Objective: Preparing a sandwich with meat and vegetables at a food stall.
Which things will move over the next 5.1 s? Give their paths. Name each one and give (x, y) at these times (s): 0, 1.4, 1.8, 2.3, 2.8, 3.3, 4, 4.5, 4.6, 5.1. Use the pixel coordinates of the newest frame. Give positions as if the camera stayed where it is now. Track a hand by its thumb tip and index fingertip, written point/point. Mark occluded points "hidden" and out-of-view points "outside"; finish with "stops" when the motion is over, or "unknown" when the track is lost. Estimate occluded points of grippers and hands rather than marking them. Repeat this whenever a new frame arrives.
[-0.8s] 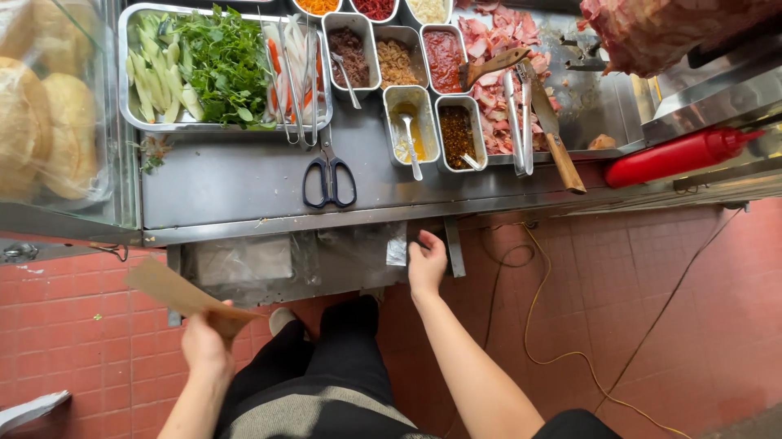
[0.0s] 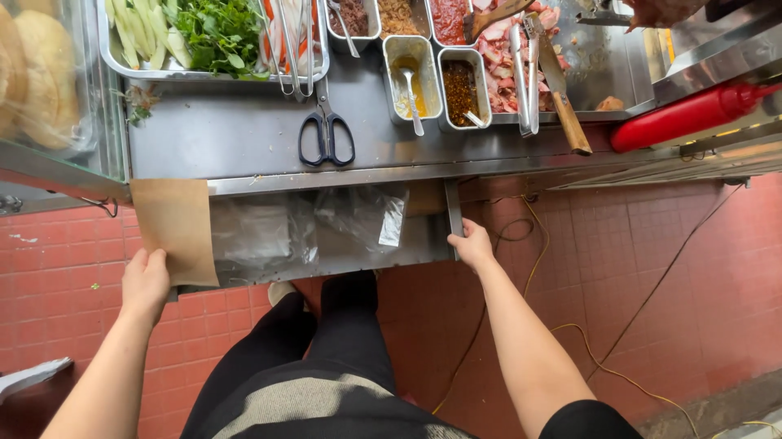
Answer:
brown paper bag: (175, 232) (387, 262) (346, 248) (354, 247) (347, 265) (364, 243) (321, 258) (343, 258) (349, 253) (373, 249)
steel drawer: (312, 238) (314, 256) stops
clear plastic bag: (362, 218) (340, 218) (336, 217) (339, 230) stops
metal tongs: (525, 79) (525, 79) (525, 79) (525, 79) (525, 79) (525, 79) (534, 72) (530, 73) (549, 72) (570, 164)
left hand: (158, 247)/(163, 248) (348, 260)/(348, 261) (319, 239)/(318, 232) (319, 245)/(320, 236) (315, 263)/(317, 260) (341, 255)/(345, 255) (324, 304)/(320, 297) (333, 294)/(331, 285) (338, 290)/(335, 280) (346, 275)/(346, 270)
right hand: (449, 235)/(453, 217) (387, 214)/(385, 212) (381, 235)/(378, 214) (376, 224)/(375, 204) (408, 296)/(406, 287) (472, 289)/(466, 286) (526, 107)/(543, 99) (523, 114)/(536, 107) (526, 121)/(538, 117) (518, 207)/(535, 204)

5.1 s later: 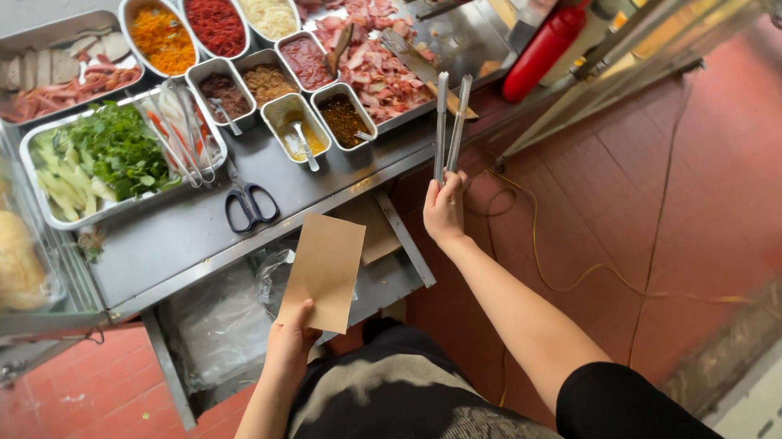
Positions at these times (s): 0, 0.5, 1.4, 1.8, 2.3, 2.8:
brown paper bag: (324, 272) (377, 315) outside (615, 402) (589, 368) outside
metal tongs: (451, 132) (498, 411) outside outside outside outside
left hand: (306, 303)/(310, 299) (348, 326)/(352, 321) (593, 432)/(582, 426) (630, 391)/(620, 384) (602, 354)/(598, 349) outside
right hand: (432, 184)/(444, 176) (482, 436)/outside outside outside outside outside

